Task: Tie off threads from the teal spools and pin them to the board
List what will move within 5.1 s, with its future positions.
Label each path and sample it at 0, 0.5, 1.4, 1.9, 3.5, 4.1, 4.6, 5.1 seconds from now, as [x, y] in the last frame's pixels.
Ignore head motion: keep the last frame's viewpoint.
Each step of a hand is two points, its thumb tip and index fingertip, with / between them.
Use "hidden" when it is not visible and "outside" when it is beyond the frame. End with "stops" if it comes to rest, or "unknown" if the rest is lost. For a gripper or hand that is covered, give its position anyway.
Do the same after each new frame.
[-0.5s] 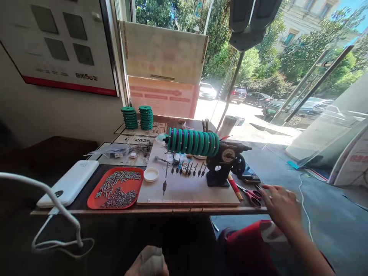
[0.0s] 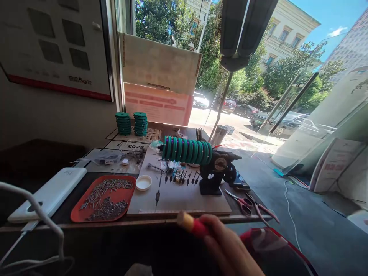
red thread spool: [194, 225] [149, 224] [144, 240] [144, 225] hidden [223, 216] stops
pink-handled scissors: [241, 202] [241, 202] [241, 202] [241, 202] hidden hidden outside outside
right hand: [204, 234]/[197, 222] [158, 238]/[149, 220] [135, 228]/[153, 253] [145, 209]/[155, 220] unknown

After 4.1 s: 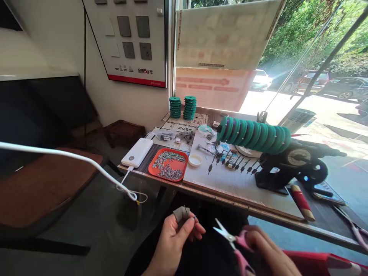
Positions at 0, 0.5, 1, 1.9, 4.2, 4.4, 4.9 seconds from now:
pink-handled scissors: hidden [213, 236] [211, 236] [210, 235] hidden [327, 209] [327, 209]
left hand: [194, 217]/[196, 222] [192, 219]/[195, 222] [191, 219]/[195, 223] [189, 219]/[192, 223] [193, 193]/[194, 197] [196, 175]/[198, 178] [220, 167]/[222, 167]

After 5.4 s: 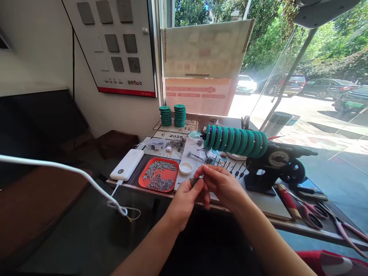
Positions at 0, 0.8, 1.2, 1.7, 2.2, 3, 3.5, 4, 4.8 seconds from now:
thin beaded line: hidden hidden hidden [201, 162] [206, 161] [203, 198] [199, 206] [198, 207] [196, 207]
left hand: [206, 178]/[208, 190] [197, 222]/[200, 243] [197, 229]/[199, 251] [205, 162]/[214, 168] [215, 169]/[215, 176] [206, 206]/[207, 220] [197, 212]/[202, 221] [196, 216]/[200, 226] [192, 217]/[198, 226]
right hand: [203, 166]/[196, 174] [204, 168]/[200, 176] [204, 167]/[199, 174] [205, 161]/[205, 166] [205, 148]/[205, 152] stops

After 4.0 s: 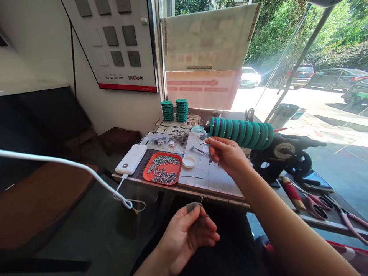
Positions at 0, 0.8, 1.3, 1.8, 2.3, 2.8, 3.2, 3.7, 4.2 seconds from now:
thin beaded line: [202, 197] [200, 197] [203, 187] [209, 151] [202, 186] [199, 192] [200, 191] [201, 187] hidden
left hand: [199, 206]/[204, 215] [196, 207]/[202, 215] [200, 201]/[203, 198] [214, 154]/[215, 160] [204, 189]/[206, 198] [203, 191]/[207, 193] [204, 193]/[207, 192] [204, 189]/[204, 191] [204, 178]/[204, 170]
right hand: [208, 139]/[207, 143] [208, 139]/[207, 143] [208, 139]/[206, 143] [209, 140]/[206, 145] [203, 166]/[207, 174] [200, 181]/[201, 192] [201, 182]/[201, 191] [207, 173]/[203, 176] [214, 151]/[212, 155]

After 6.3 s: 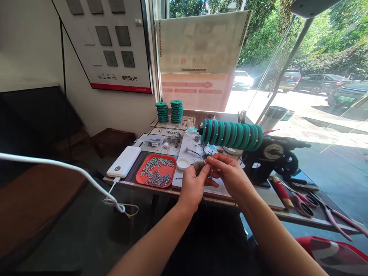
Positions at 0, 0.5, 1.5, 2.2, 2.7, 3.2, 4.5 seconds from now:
thin beaded line: [206, 162] [206, 164] [193, 194] [193, 195] [193, 196] [192, 196] [194, 188]
left hand: [215, 163]/[217, 166] [210, 170]/[214, 177] [196, 210]/[201, 219] [192, 216]/[197, 223] [191, 218]/[195, 225] [189, 221]/[194, 227] [206, 204]/[206, 211]
right hand: [208, 159]/[210, 164] [206, 150]/[205, 154] [206, 153]/[206, 157] [207, 153]/[205, 157] [207, 152]/[206, 157] [207, 152]/[206, 157] [203, 185]/[206, 195]

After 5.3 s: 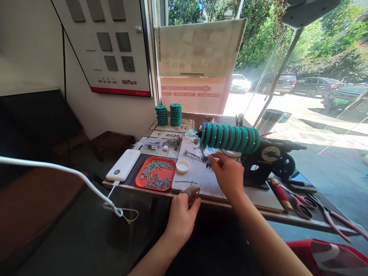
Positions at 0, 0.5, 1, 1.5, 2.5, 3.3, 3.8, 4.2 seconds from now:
thin beaded line: [193, 181] [215, 171] [200, 192] [198, 195] [214, 161] [213, 173] [199, 194] [199, 194]
left hand: [202, 197]/[201, 188] [222, 178]/[225, 184] [201, 213]/[205, 227] [195, 229]/[199, 247] [223, 167]/[223, 164] [219, 176]/[221, 184] [209, 209]/[207, 220] [204, 212]/[206, 226]
right hand: [211, 156]/[210, 158] [217, 161]/[218, 167] [213, 167]/[213, 170] [211, 166]/[211, 169] [214, 160]/[216, 165] [214, 155]/[212, 158] stops

